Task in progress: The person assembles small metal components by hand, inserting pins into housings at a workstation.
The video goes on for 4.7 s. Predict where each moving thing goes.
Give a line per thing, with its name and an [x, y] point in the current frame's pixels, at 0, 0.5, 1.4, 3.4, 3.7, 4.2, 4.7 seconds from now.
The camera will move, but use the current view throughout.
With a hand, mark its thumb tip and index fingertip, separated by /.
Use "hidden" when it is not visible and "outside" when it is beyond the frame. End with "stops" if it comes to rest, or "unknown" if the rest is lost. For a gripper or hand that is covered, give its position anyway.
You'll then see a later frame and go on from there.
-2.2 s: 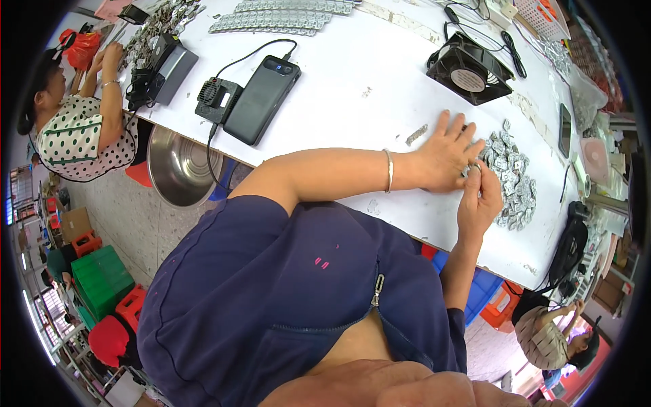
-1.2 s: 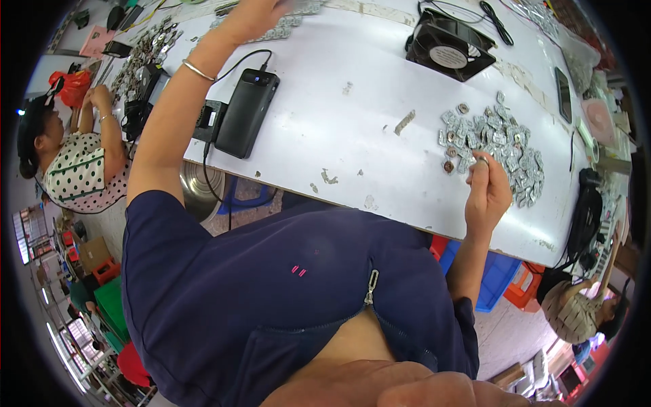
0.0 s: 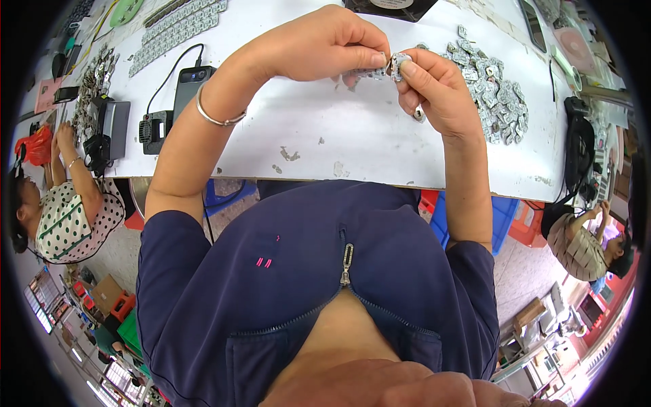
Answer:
strip of small silver circuit boards: [351, 73] [279, 47] [267, 45] [269, 33] [263, 29] [273, 35] [296, 55]
coin cell battery: [404, 61] [414, 46] [404, 15] [414, 41] [406, 19] [413, 28] [407, 67]
small silver LED board: hidden hidden [395, 17] [372, 106] stops
left hand: [381, 61]/[382, 64] [382, 49]/[399, 34] [380, 25]/[385, 14] [382, 41]/[400, 28] [377, 24]/[388, 10] [387, 39]/[389, 24] [391, 81]/[425, 48]
right hand: [402, 61]/[389, 71] [409, 48]/[398, 55] [400, 15]/[394, 25] [410, 44]/[403, 56] [401, 25]/[398, 35] [408, 33]/[403, 47] [409, 74]/[402, 72]

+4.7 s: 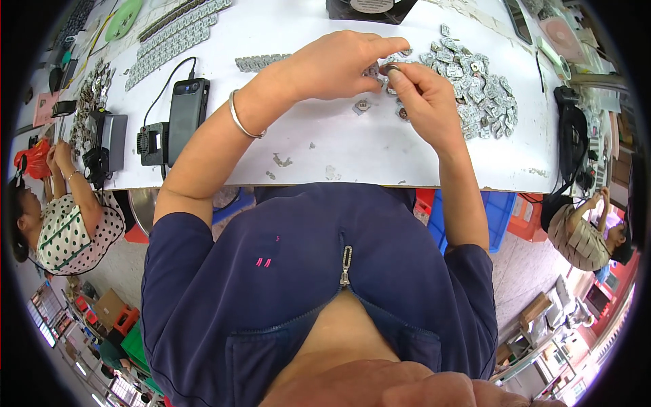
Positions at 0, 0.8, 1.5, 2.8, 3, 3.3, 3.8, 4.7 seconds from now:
strip of small silver circuit boards: [280, 62] [370, 79] [270, 51] [255, 68] [243, 73] [239, 75] [324, 78] [266, 44]
coin cell battery: [392, 68] [399, 70] [396, 46] [389, 64] [385, 63] [380, 67] [398, 64] [391, 38]
left hand: [377, 84]/[407, 48] [382, 83]/[363, 93] [367, 46]/[379, 35] [378, 80]/[411, 39] [370, 87]/[407, 44] [368, 91]/[407, 49] [376, 76]/[358, 81] [364, 41]/[376, 30]
right hand: [393, 75]/[387, 73] [396, 72]/[387, 80] [392, 50]/[391, 63] [390, 71]/[383, 69] [385, 71]/[379, 71] [379, 73]/[375, 75] [393, 68]/[385, 74] [387, 43]/[383, 52]

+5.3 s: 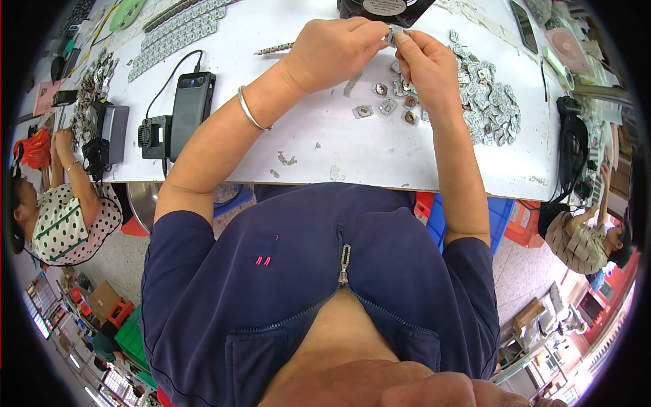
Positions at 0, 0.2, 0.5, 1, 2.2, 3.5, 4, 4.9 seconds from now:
strip of small silver circuit boards: [280, 48] [287, 56] [274, 66] [379, 62] [279, 46] [294, 63] [268, 66] [270, 58]
coin cell battery: [400, 33] [401, 63] [401, 71] [412, 63] [404, 47] [404, 71] [389, 71] [389, 56]
left hand: [376, 44]/[382, 31] [386, 69]/[396, 54] [386, 84]/[411, 56] [384, 79]/[388, 65] [375, 49]/[389, 36] [377, 84]/[387, 72] [380, 97]/[405, 66] [364, 51]/[383, 33]
right hand: [396, 38]/[390, 50] [401, 67]/[394, 70] [404, 76]/[396, 74] [407, 68]/[403, 74] [398, 50]/[394, 60] [403, 75]/[401, 77] [386, 82]/[387, 89] [391, 62]/[394, 74]

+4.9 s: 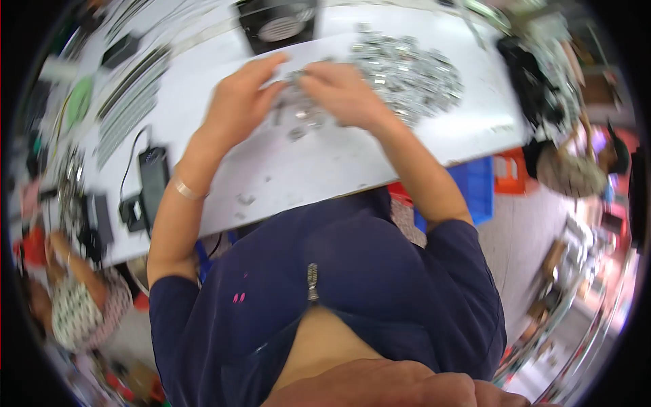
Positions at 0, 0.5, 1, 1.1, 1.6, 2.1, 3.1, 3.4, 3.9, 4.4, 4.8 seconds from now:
strip of small silver circuit boards: [200, 118] [200, 114] [199, 115] [202, 116] [213, 116] [280, 89] [198, 103] [199, 112] [211, 118] [287, 104] [285, 89]
coin cell battery: [297, 75] [294, 68] [282, 49] [285, 51] [303, 87] [301, 78] [289, 61] [281, 48] [300, 84] [290, 96] [302, 77]
left hand: [272, 81]/[282, 58] [271, 81]/[277, 66] [268, 68]/[262, 55] [269, 71]/[265, 60] [295, 106]/[307, 66] [289, 103]/[294, 76] [268, 72]/[270, 58] [266, 66]/[262, 52] [284, 102]/[287, 85] [292, 124]/[306, 77] [286, 102]/[282, 98]
right hand: [299, 80]/[309, 89] [292, 72]/[297, 81] [279, 53]/[286, 66] [282, 55]/[287, 68] [307, 91]/[304, 91] [297, 87]/[305, 93] [287, 66]/[292, 72] [278, 53]/[284, 62] [302, 87]/[302, 91] [290, 105]/[293, 110] [299, 83]/[303, 89]

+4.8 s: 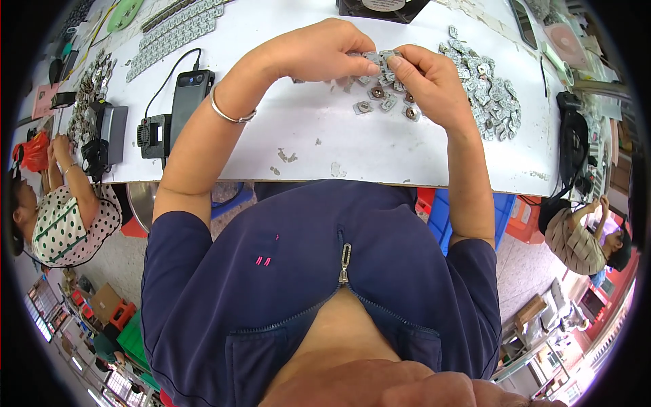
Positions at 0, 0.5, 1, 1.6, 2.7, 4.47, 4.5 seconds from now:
strip of small silver circuit boards: [372, 60] [353, 48] hidden hidden [369, 54] hidden hidden
coin cell battery: [394, 56] [386, 46] [380, 33] [377, 8] [386, 53] [376, 14] [376, 14]
left hand: [370, 73]/[365, 68] [359, 59]/[365, 58] [355, 35]/[366, 23] [359, 19]/[363, 5] [374, 69]/[380, 50] [351, 24]/[355, 9] [351, 24]/[355, 8]
right hand: [390, 61]/[389, 68] [381, 53]/[376, 68] [378, 37]/[381, 49] [373, 12]/[370, 23] [383, 60]/[385, 72] [372, 17]/[375, 25] [371, 16]/[375, 25]

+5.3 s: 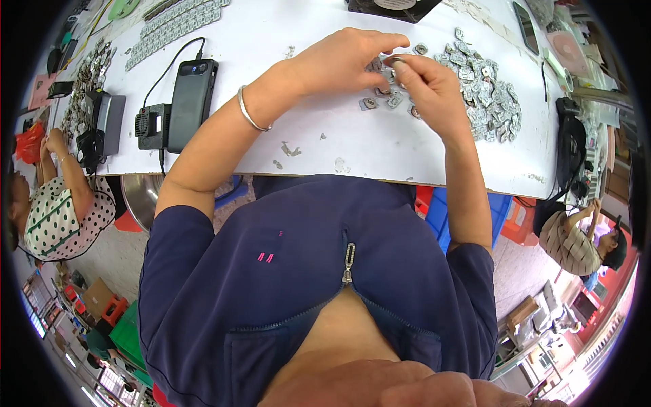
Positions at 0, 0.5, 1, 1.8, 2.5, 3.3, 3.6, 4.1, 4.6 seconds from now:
strip of small silver circuit boards: [374, 65] [381, 53] [356, 71] [357, 50] [358, 35] [376, 67] [367, 65] [357, 75] hidden
coin cell battery: [395, 59] [400, 51] [396, 56] [397, 30] [395, 27] [386, 64] [393, 61] [405, 57] [395, 38]
left hand: [385, 74]/[405, 44] [385, 70]/[387, 54] [382, 77]/[369, 84] [372, 31]/[383, 19] [379, 33]/[381, 19] [384, 86]/[416, 51] [374, 83]/[396, 53] [380, 71]/[369, 85] [372, 40]/[384, 29]
right hand: [399, 65]/[390, 64] [396, 57]/[397, 69] [395, 57]/[387, 75] [392, 34]/[389, 43] [393, 32]/[392, 46] [387, 69]/[384, 81] [376, 72]/[377, 80] [398, 62]/[390, 73] [394, 44]/[401, 60]

